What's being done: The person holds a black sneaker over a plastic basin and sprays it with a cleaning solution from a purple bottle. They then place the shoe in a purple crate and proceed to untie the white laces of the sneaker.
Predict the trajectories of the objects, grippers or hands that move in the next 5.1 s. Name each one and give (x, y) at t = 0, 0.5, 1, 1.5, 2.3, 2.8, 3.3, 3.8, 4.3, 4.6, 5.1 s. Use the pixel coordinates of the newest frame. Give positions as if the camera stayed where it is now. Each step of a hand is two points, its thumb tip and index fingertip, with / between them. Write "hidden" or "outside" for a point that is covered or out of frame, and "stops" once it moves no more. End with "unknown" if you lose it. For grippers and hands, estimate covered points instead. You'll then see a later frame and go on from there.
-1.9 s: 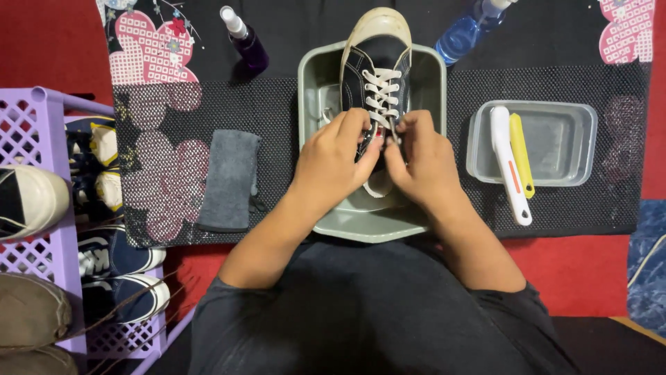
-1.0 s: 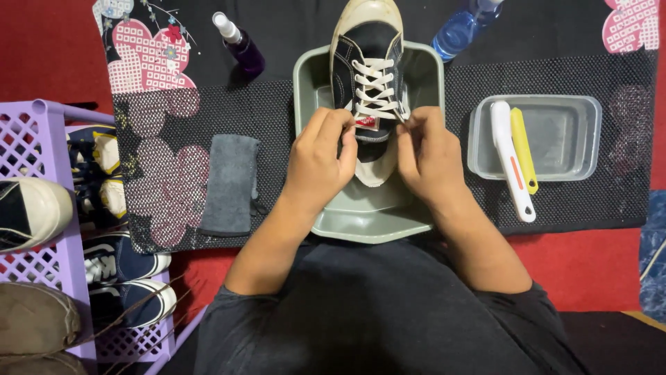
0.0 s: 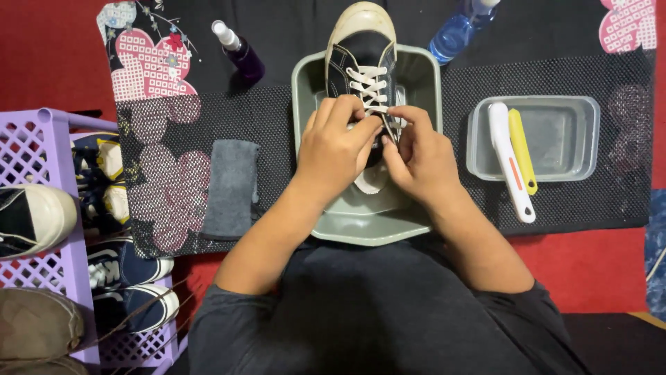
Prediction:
white shoelace: (369, 92) (364, 97) (370, 91) (370, 91) (357, 101) (366, 99) stops
left hand: (379, 120)/(374, 126) (337, 99)/(341, 102) (374, 125)/(378, 114) (372, 118)/(368, 119) (297, 113)/(281, 85) (356, 139)/(343, 142) (356, 142)/(344, 145) (356, 143)/(346, 148) (349, 142)/(342, 143) stops
right hand: (386, 142)/(392, 112) (389, 140)/(391, 111) (388, 140)/(391, 111) (388, 143)/(391, 113) (391, 139)/(394, 107) (398, 138)/(391, 112) (401, 132)/(392, 111) (378, 123)/(373, 120) (419, 106)/(417, 83) (376, 130)/(364, 122) (385, 116)/(385, 111)

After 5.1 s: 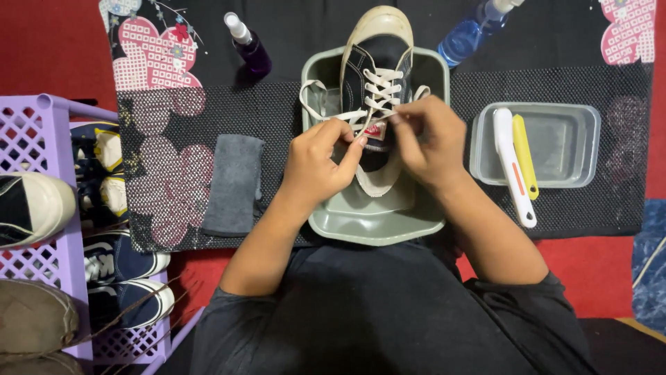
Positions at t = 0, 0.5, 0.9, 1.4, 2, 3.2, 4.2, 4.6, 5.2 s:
left hand: (362, 138)/(350, 145) (356, 141)/(349, 142) (363, 138)/(349, 146) (364, 138)/(350, 145) (363, 137)/(351, 144) (389, 109)/(385, 111) (395, 132)/(397, 112) (389, 123)/(382, 117) (358, 97)/(353, 91)
right hand: (395, 115)/(395, 111) (474, 85)/(478, 81) (467, 98)/(443, 116) (417, 102)/(414, 111) (380, 146)/(392, 117) (398, 141)/(400, 122) (402, 143)/(405, 122) stops

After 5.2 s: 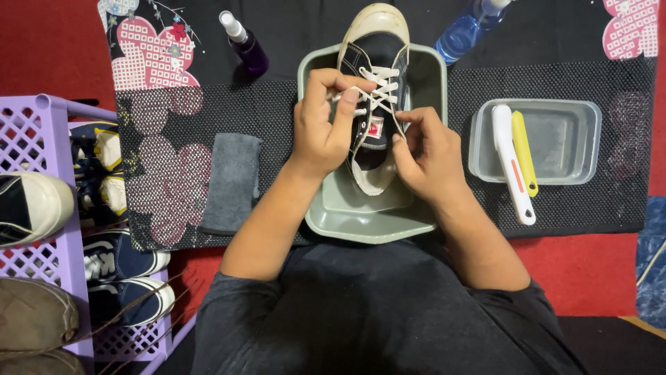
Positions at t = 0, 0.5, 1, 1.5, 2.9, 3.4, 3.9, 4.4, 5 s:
left hand: (353, 94)/(347, 88) (389, 122)/(381, 110) (385, 111)/(382, 113) (335, 83)/(335, 80) (334, 99)/(347, 75) (341, 98)/(340, 79) (328, 85)/(327, 59) (343, 86)/(330, 55) (371, 119)/(369, 99)

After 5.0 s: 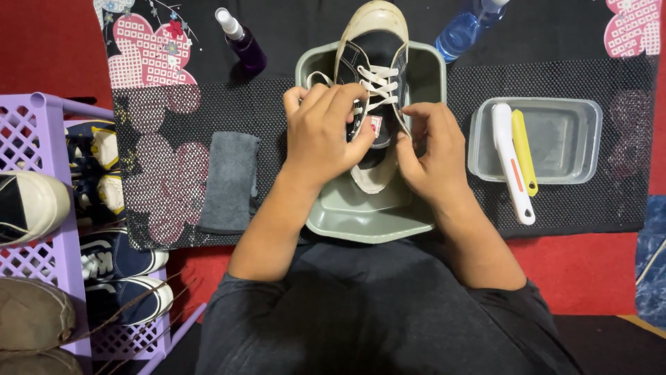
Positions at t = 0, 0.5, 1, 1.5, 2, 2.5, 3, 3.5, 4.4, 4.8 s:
left hand: (370, 118)/(367, 98) (359, 117)/(346, 119) (359, 123)/(347, 128) (358, 120)/(348, 125) (358, 121)/(346, 127) (359, 121)/(346, 127) (355, 122)/(345, 124) (360, 121)/(347, 129) (358, 123)/(347, 129) (351, 124)/(346, 125)
right hand: (400, 133)/(403, 112) (405, 131)/(407, 108) (370, 117)/(367, 107) (407, 96)/(410, 91) (379, 117)/(380, 101) (379, 106)/(378, 106) (424, 97)/(423, 74) (370, 113)/(374, 113) (370, 114)/(368, 109) (425, 90)/(428, 82)

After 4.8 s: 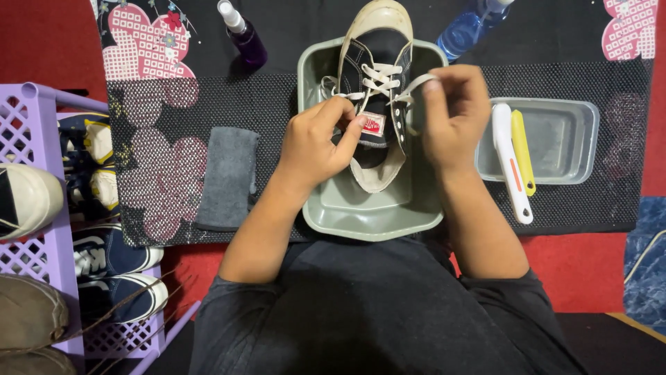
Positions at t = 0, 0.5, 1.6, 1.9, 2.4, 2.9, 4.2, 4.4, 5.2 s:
white shoelace: (382, 84) (381, 84) (382, 81) (382, 81) (392, 71) (393, 74) (389, 83) (387, 82) (386, 87)
left hand: (356, 119)/(351, 120) (358, 120)/(351, 121) (350, 115)/(349, 115) (365, 113)/(380, 97) (393, 88)/(399, 79) (394, 93)/(393, 83) (385, 100)/(382, 97) (378, 89)/(376, 82) (385, 114)/(382, 101)
right hand: (431, 87)/(435, 78) (450, 82)/(428, 86) (416, 107)/(417, 96) (405, 111)/(406, 98) (409, 113)/(413, 90) (410, 114)/(413, 92) (411, 118)/(412, 97) (412, 117)/(416, 92) (400, 121)/(410, 91)

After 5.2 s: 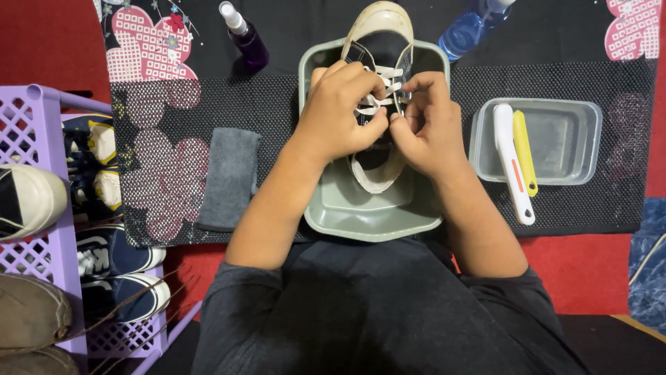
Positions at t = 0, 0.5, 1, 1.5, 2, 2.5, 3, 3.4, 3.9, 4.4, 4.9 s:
white shoelace: (384, 85) (373, 79) (367, 84) (384, 80) (382, 80) (382, 86) (384, 79) (383, 77) (391, 78) (381, 77) (383, 78)
left hand: (383, 112)/(380, 99) (349, 78)/(351, 74) (339, 89)/(334, 67) (396, 115)/(368, 94) (364, 106)/(366, 95) (364, 107)/(365, 98) stops
right hand: (399, 119)/(409, 89) (401, 117)/(410, 89) (401, 119)/(410, 89) (399, 119)/(403, 94) (398, 121)/(383, 92) (393, 106)/(406, 99) (409, 99)/(419, 83) (382, 103)/(381, 89) (435, 77)/(438, 67) (375, 110)/(374, 84) (413, 91)/(416, 87)

